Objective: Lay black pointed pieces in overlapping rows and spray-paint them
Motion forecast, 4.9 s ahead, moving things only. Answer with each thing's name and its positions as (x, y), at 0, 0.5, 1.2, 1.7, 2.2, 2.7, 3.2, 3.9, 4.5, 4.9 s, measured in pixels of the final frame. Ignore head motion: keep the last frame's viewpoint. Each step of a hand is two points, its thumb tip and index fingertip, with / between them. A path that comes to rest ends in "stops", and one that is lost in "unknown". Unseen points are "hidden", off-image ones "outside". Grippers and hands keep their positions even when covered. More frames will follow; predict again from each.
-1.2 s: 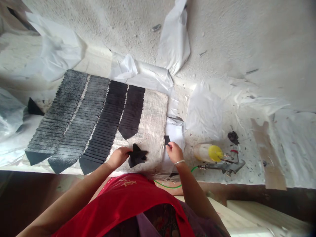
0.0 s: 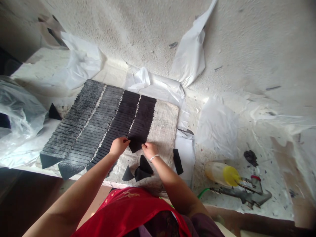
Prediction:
black pointed piece: (128, 174) (128, 174) (128, 174) (124, 172) (131, 164) (135, 155) (134, 150) stops
left hand: (130, 141)/(128, 143) (129, 141)/(128, 143) (128, 142)/(125, 138) (127, 168)/(127, 164) (132, 164)/(134, 166) (131, 155)/(131, 155) (129, 146)/(128, 144) (128, 143)/(126, 141) (128, 144)/(126, 141) (131, 148)/(132, 149)
right hand: (142, 145)/(144, 150) (141, 145)/(143, 150) (145, 148)/(146, 149) (128, 173)/(130, 175) (136, 162)/(136, 163) (138, 156)/(139, 146) (140, 148)/(141, 154) (140, 148)/(142, 152) (139, 148)/(142, 152) (147, 150)/(148, 153)

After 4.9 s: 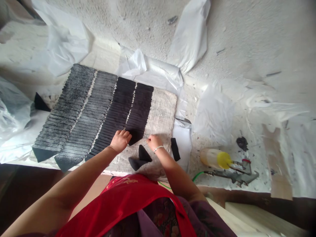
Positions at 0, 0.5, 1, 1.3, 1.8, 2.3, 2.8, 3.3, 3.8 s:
black pointed piece: (144, 154) (143, 154) (145, 150) (140, 152) (132, 142) stops
left hand: (129, 138)/(130, 139) (138, 152)/(138, 153) (138, 153)/(138, 148) (136, 153)/(134, 154) (126, 138)/(124, 142) (126, 137)/(123, 139) (126, 137)/(123, 139) (128, 142)/(132, 138) (130, 143)/(133, 135)
right hand: (146, 139)/(147, 142) (139, 159)/(145, 152) (144, 152)/(143, 150) (140, 146)/(142, 148) (139, 139)/(140, 143) (139, 139)/(140, 143) (139, 140)/(140, 143) (139, 141)/(137, 138) (138, 141)/(137, 135)

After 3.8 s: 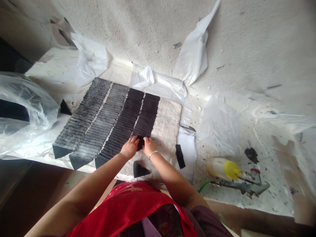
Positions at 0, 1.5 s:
black pointed piece: (140, 170) (138, 146)
left hand: (137, 146)/(140, 139) (133, 145)/(132, 149)
right hand: (144, 144)/(143, 139) (144, 145)/(145, 148)

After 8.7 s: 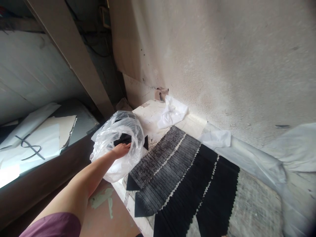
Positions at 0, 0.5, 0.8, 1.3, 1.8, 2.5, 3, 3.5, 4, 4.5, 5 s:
bunch of black pointed pieces: (123, 140) (123, 142) (134, 163) (170, 227) outside outside outside stops
left hand: (127, 149)/(130, 149) (123, 140)/(123, 137) unknown

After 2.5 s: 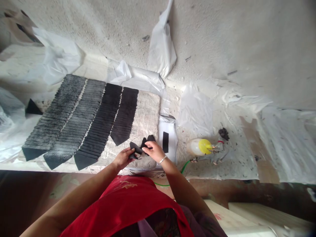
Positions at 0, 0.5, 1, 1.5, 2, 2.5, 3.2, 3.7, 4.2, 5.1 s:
black pointed piece: (136, 148) (130, 147) (117, 145) (116, 139) (116, 137) (116, 137) (113, 133) stops
black pointed piece: hidden hidden hidden hidden hidden hidden (111, 147) (119, 147) (118, 148) (111, 151)
left hand: (136, 149)/(136, 150) (125, 158)/(130, 151) (115, 147)/(116, 147) (111, 138)/(111, 137) (111, 136)/(111, 134) (112, 136)/(111, 134) (111, 137)/(112, 138) (115, 142)/(119, 143) (114, 148)/(117, 146) (104, 146)/(109, 154)
right hand: (144, 149)/(145, 145) (131, 148)/(132, 148) (122, 146)/(124, 146) (125, 138)/(125, 142) (124, 138)/(127, 142) (124, 138)/(127, 141) (110, 148)/(112, 146) (120, 147)/(124, 150) (124, 150)/(124, 151) (119, 150)/(114, 150)

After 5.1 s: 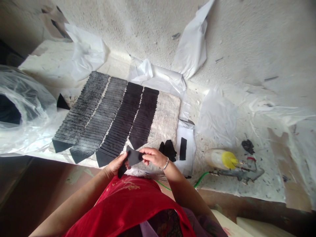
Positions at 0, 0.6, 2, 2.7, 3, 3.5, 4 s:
black pointed piece: (134, 157) (136, 145) (137, 144) hidden hidden hidden hidden
black pointed piece: (122, 170) hidden hidden (134, 155) (137, 152) (133, 150) (136, 147)
left hand: (127, 151)/(131, 158) (131, 143)/(128, 150) (132, 143)/(127, 145) unknown
right hand: (143, 157)/(137, 155) (143, 144)/(145, 149) (143, 144)/(147, 146) (134, 151)/(135, 152) (140, 149)/(140, 147) (136, 155)/(139, 157) (142, 144)/(144, 147)

